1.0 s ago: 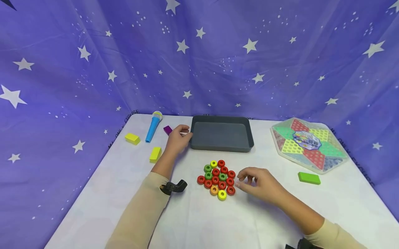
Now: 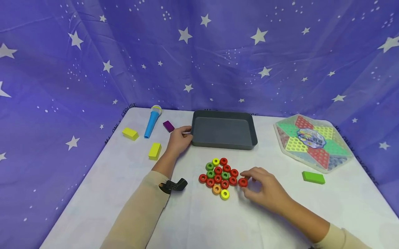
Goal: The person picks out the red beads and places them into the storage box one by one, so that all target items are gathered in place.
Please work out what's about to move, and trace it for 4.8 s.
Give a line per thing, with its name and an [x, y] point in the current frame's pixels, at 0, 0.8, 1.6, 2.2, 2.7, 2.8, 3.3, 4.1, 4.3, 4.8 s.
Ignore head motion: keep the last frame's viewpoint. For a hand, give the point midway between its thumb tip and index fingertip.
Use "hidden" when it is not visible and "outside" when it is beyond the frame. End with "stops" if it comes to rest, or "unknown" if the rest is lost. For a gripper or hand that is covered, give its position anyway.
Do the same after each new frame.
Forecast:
red ring bead: [243, 183] [248, 117] [239, 122] stops
red ring bead: [234, 173] [234, 173] [234, 173] [234, 173] [234, 173] [235, 172] [239, 169] [241, 121] [239, 119] [229, 119]
right hand: [244, 185] [251, 119] [242, 123] [242, 126] [239, 174] [238, 175] [241, 171] [244, 123] [242, 120] [232, 121]

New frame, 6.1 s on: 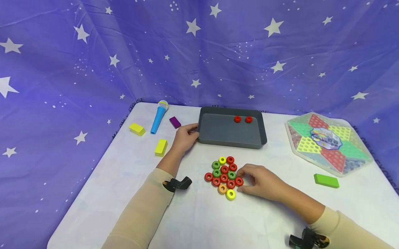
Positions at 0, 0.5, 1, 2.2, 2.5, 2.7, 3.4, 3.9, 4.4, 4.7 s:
red ring bead: [239, 181] [251, 165] [248, 130] [227, 117] stops
red ring bead: [230, 160] [230, 160] [230, 160] [230, 160] [230, 160] [230, 160] [230, 160] [231, 160] [242, 142] [242, 122]
right hand: [240, 186] [253, 169] [249, 133] [228, 119] [228, 117] [229, 114] [235, 160] [233, 163] [244, 144] [244, 125]

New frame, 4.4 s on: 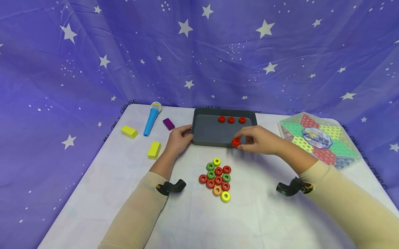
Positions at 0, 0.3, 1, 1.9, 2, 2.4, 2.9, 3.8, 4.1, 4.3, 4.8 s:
red ring bead: [236, 142] [235, 123] [220, 111] [211, 118] stops
red ring bead: [227, 169] [227, 169] [227, 169] [227, 169] [227, 169] [227, 169] [227, 169] [228, 169] [234, 164] [237, 152] [224, 123]
right hand: [238, 145] [238, 126] [222, 113] [212, 119] [212, 120] [217, 113] [231, 139] [230, 172] [236, 167] [240, 155] [227, 124]

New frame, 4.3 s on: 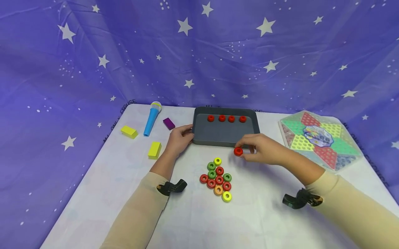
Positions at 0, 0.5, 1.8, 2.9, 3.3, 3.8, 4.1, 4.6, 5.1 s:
red ring bead: [238, 151] [225, 122] [200, 117] stops
red ring bead: [227, 186] [227, 186] [227, 186] [227, 186] [227, 186] [226, 188] [231, 185] [240, 146] [217, 120]
right hand: [241, 154] [228, 123] [202, 119] [232, 178] [228, 190] [228, 192] [234, 188] [242, 150] [217, 121]

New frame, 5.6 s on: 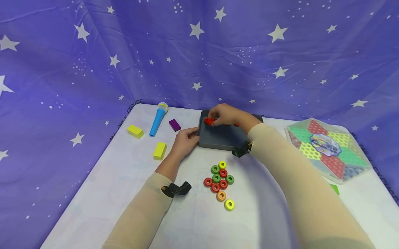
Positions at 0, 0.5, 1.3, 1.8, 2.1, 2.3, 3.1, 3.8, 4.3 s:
red ring bead: [223, 173] [223, 173] [223, 173] [223, 173] [224, 173] [223, 172] [233, 165] [239, 134] [226, 123]
right hand: [211, 123] [210, 127] [227, 130] [232, 173] [226, 174] [225, 175] [234, 169] [240, 137] [227, 125]

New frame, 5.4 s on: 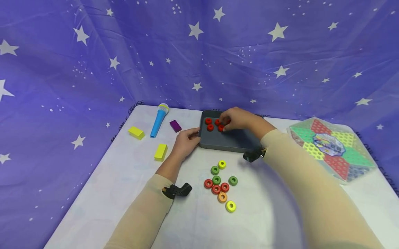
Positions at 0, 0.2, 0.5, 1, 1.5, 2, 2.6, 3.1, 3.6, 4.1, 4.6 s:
red ring bead: [225, 187] [225, 187] [225, 187] [225, 187] [226, 186] [234, 166] [235, 128] [233, 126] [232, 128] stops
right hand: [223, 127] [226, 129] [231, 157] [229, 190] [228, 191] [237, 168] [237, 129] [234, 126] [235, 129] [244, 118] [232, 178]

